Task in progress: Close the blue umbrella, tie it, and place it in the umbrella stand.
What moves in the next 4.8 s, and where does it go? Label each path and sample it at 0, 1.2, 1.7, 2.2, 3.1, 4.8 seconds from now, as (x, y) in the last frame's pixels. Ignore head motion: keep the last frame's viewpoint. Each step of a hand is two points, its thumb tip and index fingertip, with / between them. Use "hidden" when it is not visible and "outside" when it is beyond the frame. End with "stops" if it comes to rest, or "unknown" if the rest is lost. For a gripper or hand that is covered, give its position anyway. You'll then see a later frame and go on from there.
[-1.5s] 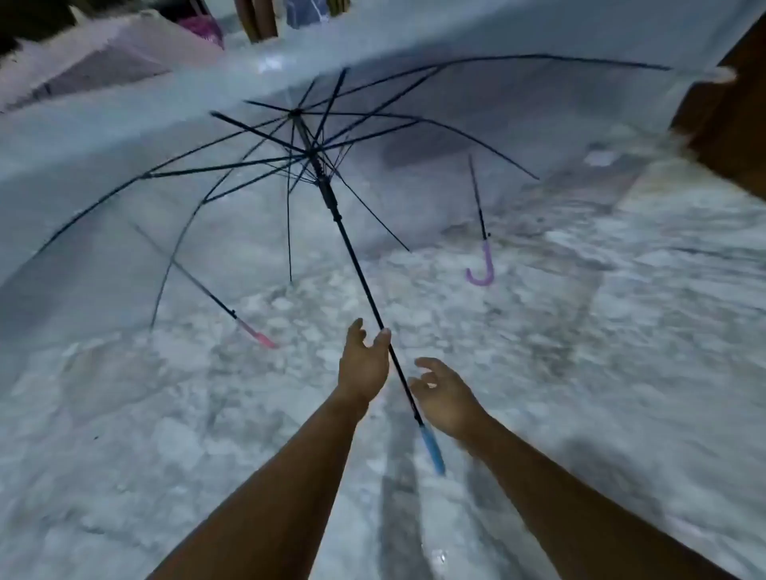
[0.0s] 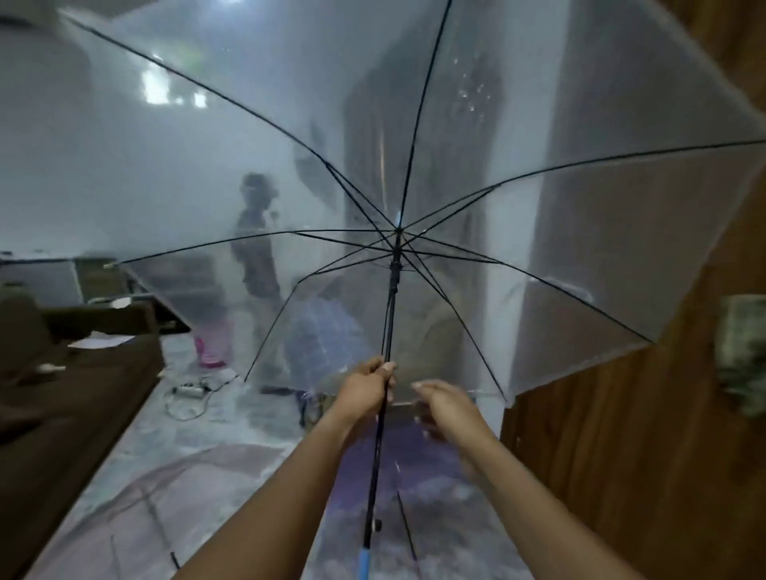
translucent blue umbrella: (394, 281) outside outside hidden (698, 334) outside
left hand: (389, 366)/(392, 376) (467, 304)/(474, 313) (545, 407)/(487, 405) (590, 533)/(616, 547) (514, 466)/(548, 478) (606, 524)/(528, 541)
right hand: (414, 386)/(406, 394) outside outside (672, 568)/(604, 550) (669, 403)/(628, 404) (747, 447)/(744, 461)

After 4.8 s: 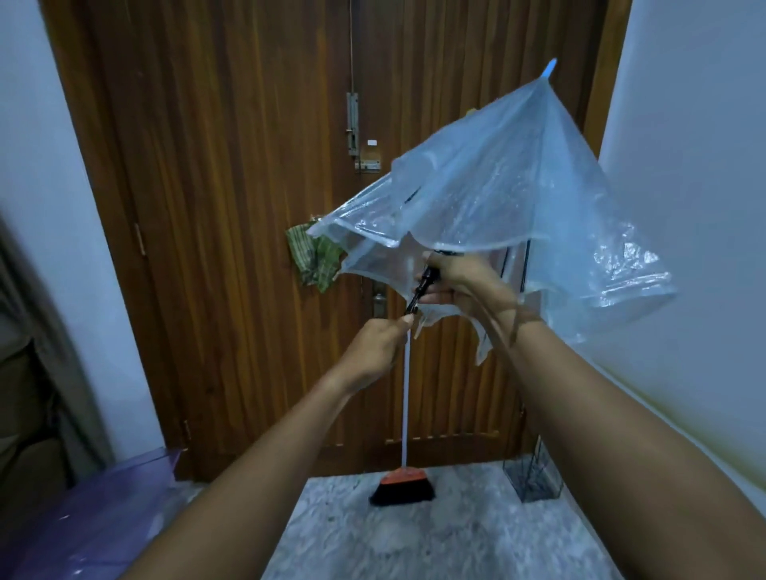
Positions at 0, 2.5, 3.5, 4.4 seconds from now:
translucent blue umbrella: (473, 209) (388, 232) (403, 212) (351, 189)
left hand: (408, 316)/(394, 349) (413, 240)/(400, 254) (417, 245)/(435, 245) (378, 256)/(384, 248)
right hand: (416, 261)/(417, 267) (405, 313)/(396, 321) (404, 228)/(431, 225) (400, 294)/(397, 288)

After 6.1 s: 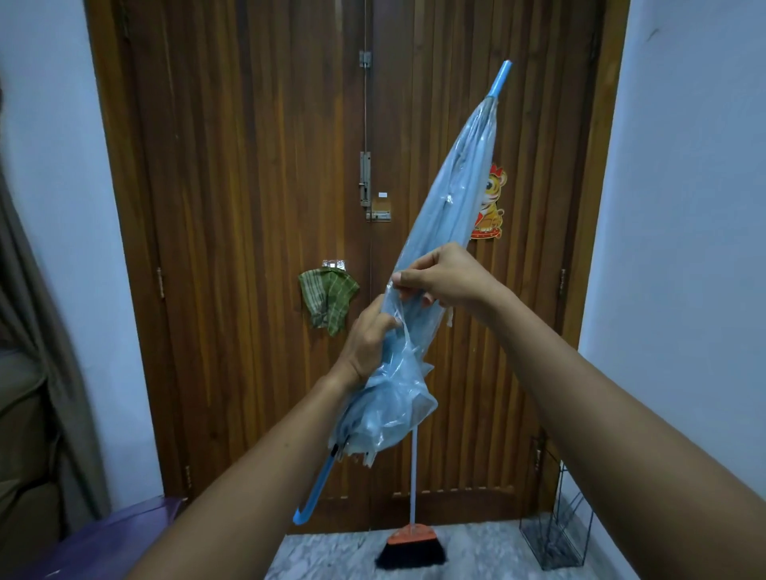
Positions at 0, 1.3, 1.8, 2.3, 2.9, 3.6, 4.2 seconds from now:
translucent blue umbrella: (419, 275) (433, 286) (397, 294) (401, 297) (332, 288) (345, 266) (358, 266)
left hand: (401, 315)/(414, 302) (392, 316)/(399, 306) (381, 303)/(388, 326) (415, 321)/(399, 316) (362, 307)/(355, 302) (380, 302)/(376, 301) (385, 327)/(389, 304)
right hand: (393, 271)/(397, 286) (446, 269)/(393, 276) (427, 264)/(437, 279) (372, 286)/(379, 289) (452, 281)/(454, 283) (444, 314)/(483, 288) (420, 338)/(419, 334)

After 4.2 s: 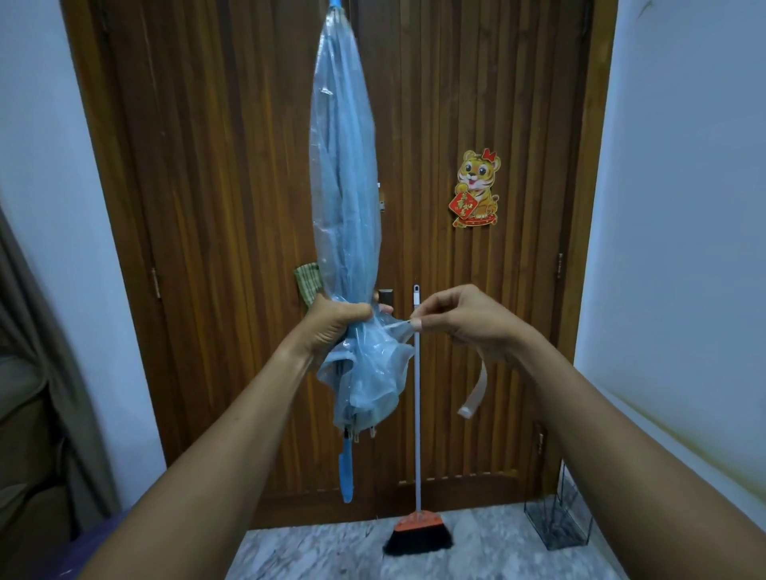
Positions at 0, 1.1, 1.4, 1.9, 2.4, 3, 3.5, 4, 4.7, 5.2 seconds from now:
translucent blue umbrella: (347, 257) (351, 242) (346, 243) (355, 244) (344, 270) (330, 253) (358, 269) (381, 286) (389, 253) (408, 246)
left hand: (377, 318)/(381, 295) (382, 309)/(381, 291) (381, 306)/(376, 289) (375, 309)/(379, 286) (369, 301)/(370, 293) (362, 299)/(355, 289) (379, 314)/(407, 290) (392, 320)/(414, 308) (417, 271)/(409, 268) (365, 263)/(363, 251)
right hand: (412, 327)/(412, 324) (433, 314)/(442, 321) (436, 321)/(430, 322) (437, 303)/(441, 315) (454, 307)/(449, 302) (460, 310)/(452, 298) (446, 296)/(449, 291) (407, 300)/(416, 291) (378, 349)/(382, 314) (397, 312)/(406, 293)

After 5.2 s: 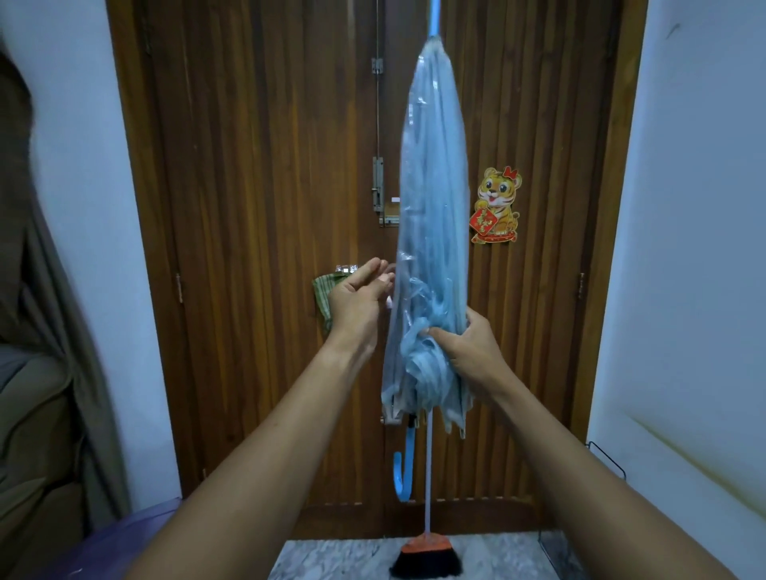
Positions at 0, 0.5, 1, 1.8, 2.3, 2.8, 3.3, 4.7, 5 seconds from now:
translucent blue umbrella: (431, 263) (432, 267) (438, 272) (439, 283) (424, 300) (418, 286) (414, 288) (352, 252) (361, 266)
left hand: (387, 278)/(385, 266) (420, 291)/(434, 312) (408, 293)/(417, 285) (403, 283)/(404, 275) (440, 303)/(445, 286) (435, 314)/(410, 292) (437, 330)/(432, 305) (408, 290)/(436, 305) (399, 294)/(427, 305)
right hand: (418, 329)/(427, 310) (423, 334)/(429, 315) (428, 331)/(433, 316) (428, 323)/(433, 309) (456, 295)/(419, 304) (448, 298)/(423, 306) (437, 297)/(421, 291) (427, 312)/(422, 309) (432, 323)/(429, 320)

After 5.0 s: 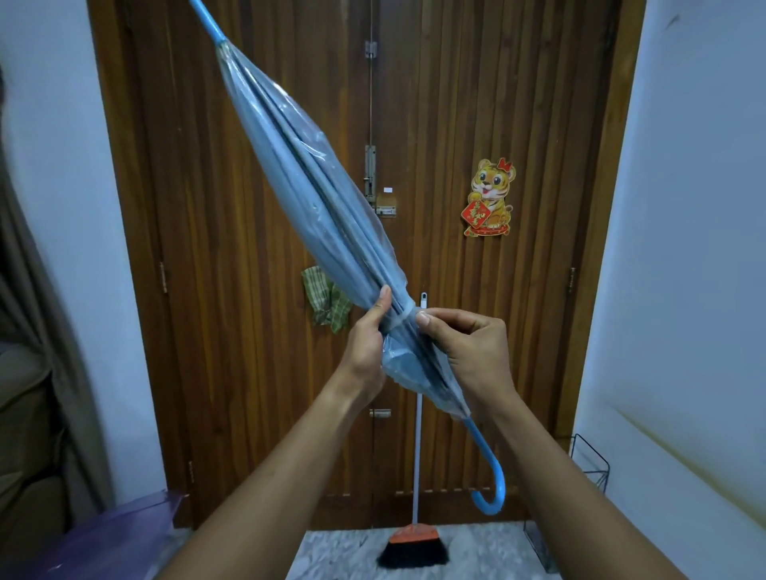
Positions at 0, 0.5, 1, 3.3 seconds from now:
translucent blue umbrella: (349, 257) (362, 264) (362, 271) (371, 252)
left hand: (389, 287)/(418, 299) (387, 276)/(413, 292) (384, 284)/(405, 287) (399, 287)/(398, 282)
right hand: (422, 319)/(419, 315) (419, 318)/(413, 310) (425, 304)/(422, 297) (433, 300)/(429, 304)

